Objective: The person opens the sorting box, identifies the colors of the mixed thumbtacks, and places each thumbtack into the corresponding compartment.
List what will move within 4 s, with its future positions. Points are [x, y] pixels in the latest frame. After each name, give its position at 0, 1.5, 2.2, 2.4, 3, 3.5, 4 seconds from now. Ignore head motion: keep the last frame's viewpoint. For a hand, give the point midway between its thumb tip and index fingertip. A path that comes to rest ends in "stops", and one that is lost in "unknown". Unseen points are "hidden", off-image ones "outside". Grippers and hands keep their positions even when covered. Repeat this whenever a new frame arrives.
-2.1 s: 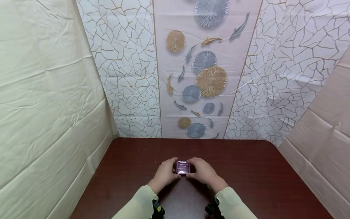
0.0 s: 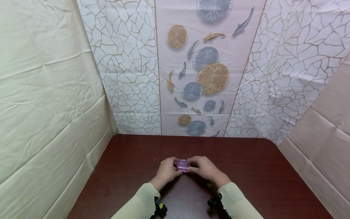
left hand: [183, 166] [183, 167] [184, 167] [184, 167] [169, 163] [166, 168] [166, 169]
right hand: [190, 164] [191, 156] [191, 156] [192, 157] [210, 180] [211, 183] [213, 184]

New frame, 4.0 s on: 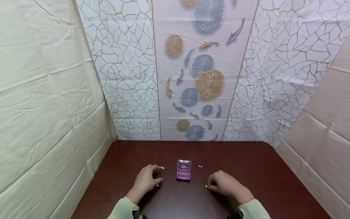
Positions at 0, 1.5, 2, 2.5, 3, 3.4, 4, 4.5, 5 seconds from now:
green thumbtack: [209, 187] [187, 173] stops
green thumbtack: [210, 190] [210, 190] [210, 190] [210, 190] [210, 190] [210, 190] [209, 188] [209, 186] [207, 181]
right hand: [212, 187] [189, 172] [189, 172] [189, 172] [193, 171] [200, 174] [210, 186] [210, 184] [210, 179]

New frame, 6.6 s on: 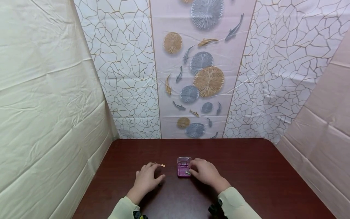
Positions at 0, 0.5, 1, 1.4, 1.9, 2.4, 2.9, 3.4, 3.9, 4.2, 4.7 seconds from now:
green thumbtack: [207, 183] [207, 183] [207, 183] [207, 183] [206, 183] [204, 184] [206, 184] [205, 183] [204, 179] [202, 177] [194, 173]
right hand: [192, 169] [198, 171] [208, 175] [211, 179] [208, 183] [207, 183] [209, 184] [208, 183] [208, 179] [205, 177] [198, 172]

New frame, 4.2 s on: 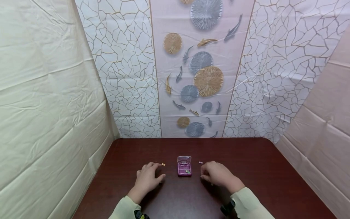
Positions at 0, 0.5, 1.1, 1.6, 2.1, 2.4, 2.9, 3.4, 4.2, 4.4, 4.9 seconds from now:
green thumbtack: [201, 176] [194, 171] [189, 170] stops
right hand: [205, 176] [197, 171] [191, 169] [191, 169] [190, 170] [190, 170] [193, 170] [201, 172] [211, 178] [212, 181] [214, 183]

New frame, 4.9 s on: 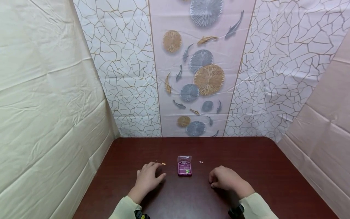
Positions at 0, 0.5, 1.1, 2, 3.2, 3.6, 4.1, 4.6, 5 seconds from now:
green thumbtack: [211, 184] [211, 184] [211, 183] [209, 179] [194, 171] [190, 168] stops
left hand: [167, 168] [167, 168] [166, 168] [166, 167] [166, 169] [164, 171] [164, 171] [165, 175] [163, 176]
right hand: [214, 184] [215, 183] [215, 183] [213, 179] [198, 170] [193, 168] [192, 167] [198, 168] [203, 168]

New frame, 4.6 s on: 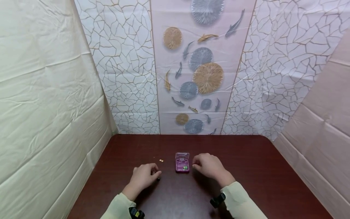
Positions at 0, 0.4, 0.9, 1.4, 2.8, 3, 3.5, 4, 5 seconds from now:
black thumbtack: [157, 178] [157, 178] [157, 177] [157, 175] [175, 166] [176, 165] [179, 164] [180, 167] [180, 167]
left hand: [163, 171] [161, 173] [161, 176] [161, 174] [179, 165] [181, 165] [182, 163] [181, 164] [167, 176]
right hand: [196, 165] [201, 165] [204, 165] [205, 166] [209, 168] stops

